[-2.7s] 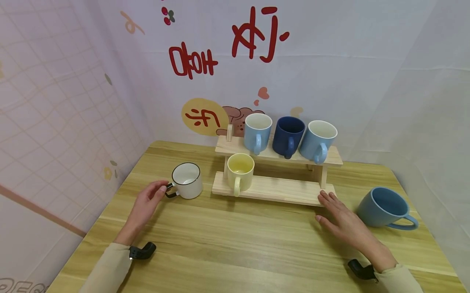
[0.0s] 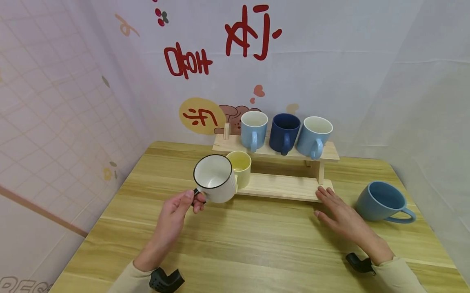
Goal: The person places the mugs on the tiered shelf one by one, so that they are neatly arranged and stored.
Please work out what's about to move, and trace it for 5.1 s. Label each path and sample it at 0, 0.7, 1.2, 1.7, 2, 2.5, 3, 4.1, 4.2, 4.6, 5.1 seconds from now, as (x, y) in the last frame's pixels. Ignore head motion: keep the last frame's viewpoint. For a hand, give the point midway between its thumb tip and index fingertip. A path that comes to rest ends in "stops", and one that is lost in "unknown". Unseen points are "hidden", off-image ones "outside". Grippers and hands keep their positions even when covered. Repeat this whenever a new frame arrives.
white mug with black rim and handle: (215, 178) (254, 181) (272, 178) (271, 175) (268, 172) stops
left hand: (197, 198) (242, 203) (266, 205) (273, 200) (274, 195) (276, 191) (275, 191) (262, 196) (261, 199) (243, 199) (218, 185)

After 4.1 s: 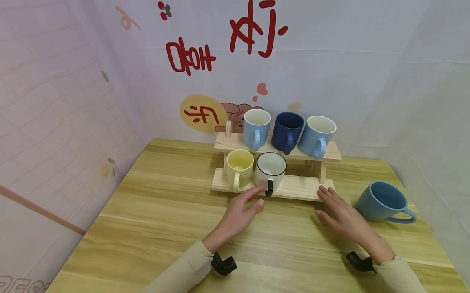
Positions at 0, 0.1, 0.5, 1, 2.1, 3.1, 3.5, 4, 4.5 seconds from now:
large teal-blue mug: (381, 202) (381, 202) (381, 202) (381, 202) (381, 202) (381, 202) (385, 206) (388, 209) (376, 211)
left hand: (265, 196) (264, 199) (246, 199) (220, 184) stops
right hand: (319, 204) (319, 203) (319, 203) (319, 203) (406, 186) (408, 213) (406, 226) (401, 233) (397, 234)

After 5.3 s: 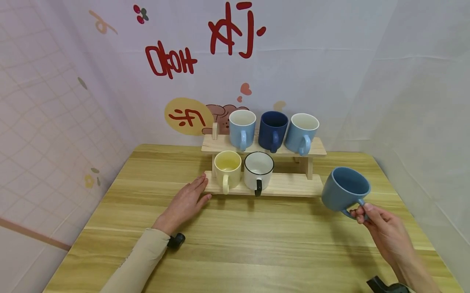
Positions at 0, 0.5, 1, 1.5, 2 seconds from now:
large teal-blue mug: (345, 190) (328, 181) (314, 177) (301, 176) (293, 176)
right hand: (365, 213) (344, 204) (324, 198) (308, 197) (298, 195)

